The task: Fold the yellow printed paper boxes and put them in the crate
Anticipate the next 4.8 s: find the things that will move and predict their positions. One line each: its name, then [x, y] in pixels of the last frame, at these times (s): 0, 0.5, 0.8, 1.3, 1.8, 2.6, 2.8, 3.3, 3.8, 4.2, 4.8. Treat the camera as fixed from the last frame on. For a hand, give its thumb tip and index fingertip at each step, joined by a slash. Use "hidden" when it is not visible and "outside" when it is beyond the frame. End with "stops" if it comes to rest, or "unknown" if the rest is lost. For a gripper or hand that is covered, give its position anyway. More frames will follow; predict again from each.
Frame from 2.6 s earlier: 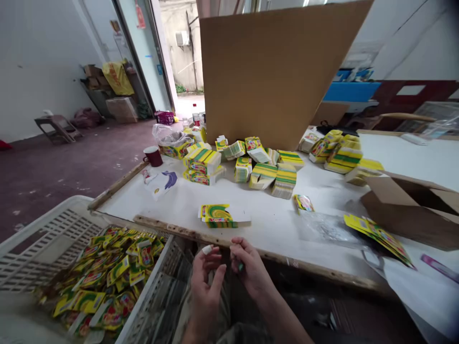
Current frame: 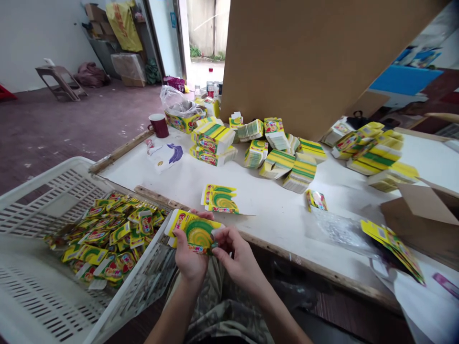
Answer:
yellow printed paper box: [194, 232] [192, 238] [191, 241] [190, 240] [191, 241] [201, 242] [202, 245] [215, 248] [217, 257] [217, 262] [211, 260]
left hand: [175, 229]/[194, 214] [170, 230]/[187, 216] [169, 233]/[188, 217] [166, 238]/[187, 219] [170, 244]/[191, 221] [186, 232]/[208, 224] [184, 241]/[204, 228] [182, 258]/[186, 213] [222, 269]/[208, 234] [219, 279]/[220, 246] [213, 274]/[207, 241]
right hand: [215, 248]/[216, 240] [238, 229]/[236, 231] [237, 232]/[235, 232] [212, 261]/[214, 245] [213, 257]/[214, 254] [207, 276]/[214, 259] [210, 271]/[215, 252] [233, 250]/[223, 250] [234, 253]/[222, 239] [217, 264]/[217, 231] [225, 267]/[213, 255]

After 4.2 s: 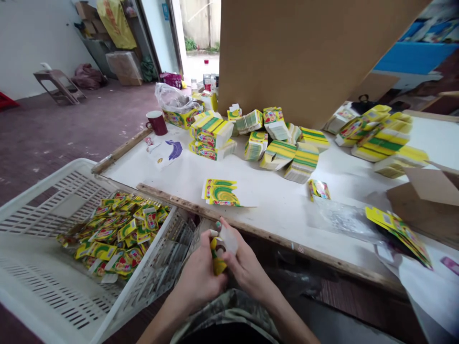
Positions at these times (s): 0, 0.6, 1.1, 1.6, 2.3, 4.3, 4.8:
yellow printed paper box: [219, 252] [213, 250] [215, 253] [201, 241] hidden hidden hidden
yellow printed paper box: [221, 190] [221, 190] [221, 190] [221, 190] [218, 203] hidden hidden
left hand: [223, 268]/[223, 237] [216, 264]/[209, 233] [210, 266]/[209, 230] [199, 248]/[193, 226] [213, 244]/[202, 220] unknown
right hand: [219, 254]/[218, 223] [227, 257]/[216, 246] [225, 268]/[216, 258] [216, 244]/[219, 215] [233, 216]/[233, 207] unknown

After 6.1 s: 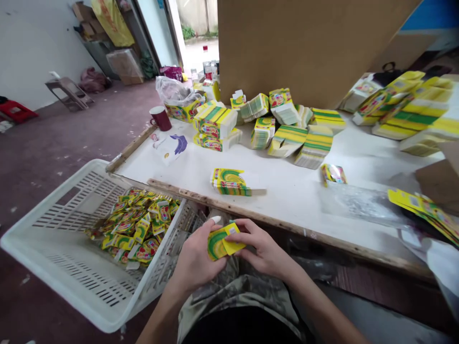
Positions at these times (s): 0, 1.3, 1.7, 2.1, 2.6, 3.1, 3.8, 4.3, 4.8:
yellow printed paper box: [224, 242] [216, 236] [180, 228] [146, 220] stops
yellow printed paper box: [229, 178] [229, 178] [229, 178] [229, 174] [199, 229] [205, 228] [212, 257] [227, 241] [225, 238]
left hand: [223, 254]/[218, 222] [216, 247]/[211, 219] unknown
right hand: [238, 250]/[226, 240] [222, 248]/[216, 219] [241, 182]/[242, 174] [241, 180]/[242, 177] [215, 242]/[224, 236] [215, 243]/[216, 237] [222, 252]/[215, 252] [231, 230]/[219, 223] [220, 248]/[216, 220]

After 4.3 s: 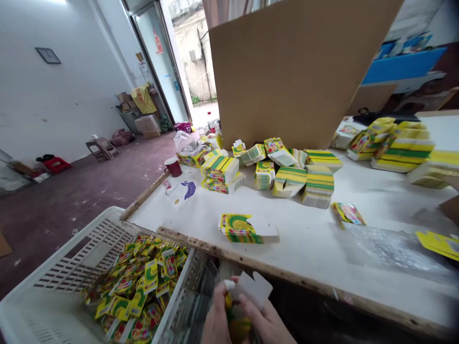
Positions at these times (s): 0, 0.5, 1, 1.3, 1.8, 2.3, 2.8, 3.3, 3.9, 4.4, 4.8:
yellow printed paper box: [242, 308] [240, 302] [229, 305] [229, 309] [230, 299] [152, 277] stops
yellow printed paper box: [238, 225] [238, 225] [238, 225] [238, 225] [238, 225] [237, 224] [205, 295] [219, 297] [227, 297] [247, 324] [235, 325]
left hand: [243, 325]/[226, 283] [235, 310]/[234, 294] [224, 321]/[217, 288] [226, 330]/[223, 292] [232, 320]/[220, 285] [171, 293]/[147, 282] [204, 291]/[208, 271] [214, 302]/[215, 294] [241, 328]/[226, 284] [246, 343]/[233, 298] [244, 342]/[237, 301]
right hand: [245, 294]/[231, 281] [234, 321]/[227, 277] [241, 310]/[228, 277] [245, 323]/[230, 311] [240, 299]/[236, 261] [249, 230]/[249, 226] [226, 310]/[233, 298] [226, 324]/[227, 306] [246, 315]/[247, 272] [235, 308]/[226, 281] [246, 332]/[226, 294]

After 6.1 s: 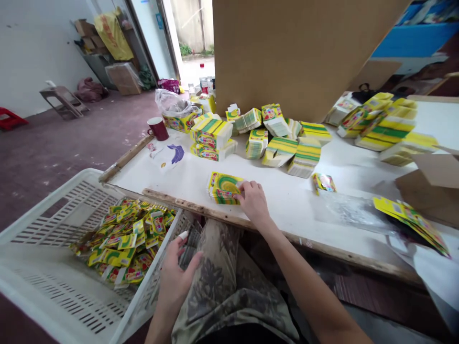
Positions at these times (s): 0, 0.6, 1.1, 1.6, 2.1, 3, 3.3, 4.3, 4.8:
yellow printed paper box: [227, 186] [191, 249] [216, 257] [223, 252] [216, 251] [210, 248] [149, 228] stops
yellow printed paper box: hidden [223, 188] [223, 188] [223, 188] [223, 188] [223, 188] [223, 188] [189, 247] [190, 245]
left hand: [199, 253]/[187, 235] [177, 253]/[192, 233] [214, 287]/[200, 229] [223, 265]/[215, 244] [215, 264]/[206, 238] [213, 261]/[205, 234] [177, 240]/[133, 227] [185, 242]/[201, 230] [177, 248]/[193, 235]
right hand: [238, 194]/[237, 192] [204, 277]/[207, 253] [228, 257]/[219, 260] [220, 247]/[210, 239] [227, 251]/[215, 236] [219, 262]/[212, 247] [235, 197]/[236, 184] [210, 259]/[215, 257] [206, 268]/[209, 252]

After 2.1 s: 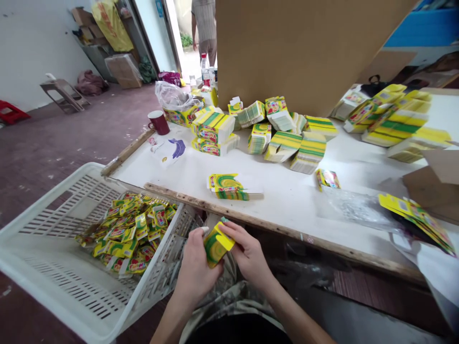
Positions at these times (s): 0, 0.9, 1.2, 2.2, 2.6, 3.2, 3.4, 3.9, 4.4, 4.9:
yellow printed paper box: [217, 244] [211, 241] [151, 220] [153, 220] [153, 220] [153, 220] [153, 220] [153, 220] [153, 220] hidden
yellow printed paper box: [225, 182] [225, 182] [225, 182] [190, 240] [192, 237] [217, 251] [211, 237] [217, 242] [214, 249] [155, 231]
left hand: [216, 256]/[207, 231] [214, 254]/[207, 227] [178, 232]/[135, 219] [186, 235]/[202, 223] [178, 240]/[194, 228] [222, 281]/[211, 224] [224, 253]/[209, 225] [226, 259]/[219, 235] [217, 260]/[205, 233] [175, 236]/[132, 228]
right hand: [228, 245]/[216, 230] [220, 254]/[213, 240] [237, 192]/[238, 178] [211, 251]/[216, 250] [207, 260]/[210, 245] [227, 254]/[219, 260] [232, 242]/[241, 209] [218, 252]/[210, 227] [227, 254]/[217, 248] [228, 210]/[230, 191]

